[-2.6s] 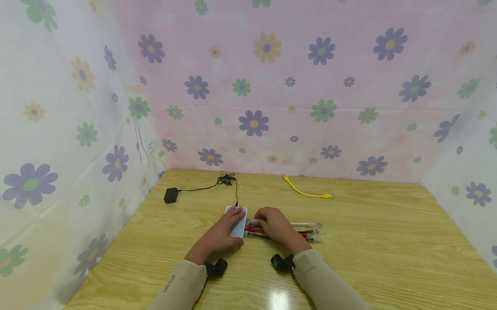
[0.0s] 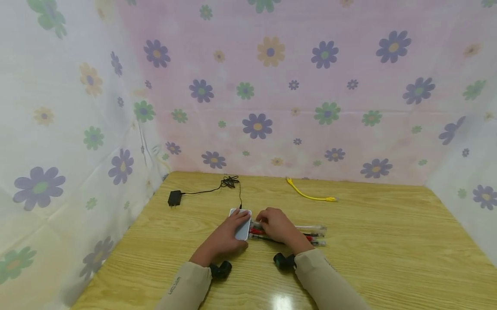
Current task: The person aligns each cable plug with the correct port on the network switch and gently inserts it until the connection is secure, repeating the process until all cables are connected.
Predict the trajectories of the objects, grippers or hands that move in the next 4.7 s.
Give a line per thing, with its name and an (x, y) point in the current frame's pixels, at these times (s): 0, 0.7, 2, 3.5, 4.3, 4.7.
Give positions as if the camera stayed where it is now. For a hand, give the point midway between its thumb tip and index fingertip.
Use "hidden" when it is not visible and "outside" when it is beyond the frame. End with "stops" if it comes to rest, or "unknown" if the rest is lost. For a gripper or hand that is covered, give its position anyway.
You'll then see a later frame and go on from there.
white ethernet cable: (295, 227) (296, 229) (283, 230) stops
right hand: (252, 223) (251, 222) (263, 205) (283, 194) (284, 194) (288, 193)

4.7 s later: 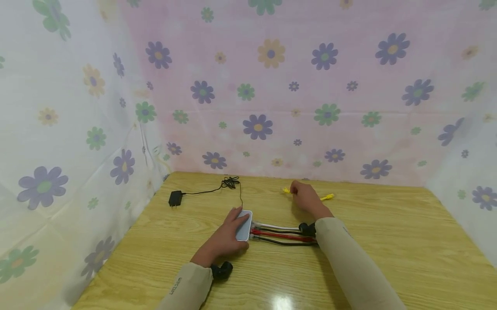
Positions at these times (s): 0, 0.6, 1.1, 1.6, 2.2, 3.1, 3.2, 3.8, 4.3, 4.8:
yellow ethernet cable: (308, 198) (304, 202) (303, 207) (298, 211) (293, 216) (290, 217) (289, 217) (286, 219) stops
right hand: (288, 194) (278, 196) (276, 203) (271, 208) (266, 213) (263, 217) (262, 218) (260, 219) stops

